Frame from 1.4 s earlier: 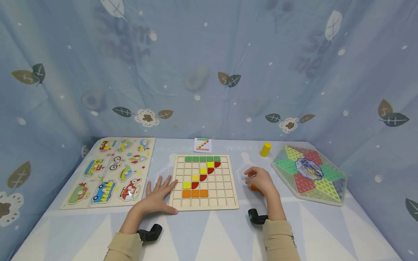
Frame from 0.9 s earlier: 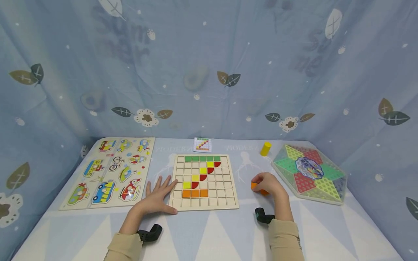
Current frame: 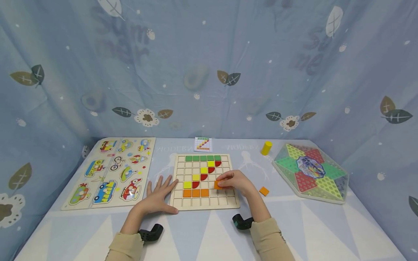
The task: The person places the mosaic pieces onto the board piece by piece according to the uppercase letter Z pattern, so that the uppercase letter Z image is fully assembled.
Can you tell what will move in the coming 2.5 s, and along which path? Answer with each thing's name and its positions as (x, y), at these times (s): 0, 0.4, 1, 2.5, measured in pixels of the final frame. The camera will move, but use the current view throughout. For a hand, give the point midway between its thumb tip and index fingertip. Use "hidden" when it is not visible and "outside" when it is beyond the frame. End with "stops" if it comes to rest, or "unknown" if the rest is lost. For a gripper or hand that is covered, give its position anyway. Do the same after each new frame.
orange square mosaic tile: (218, 185) (214, 191) stops

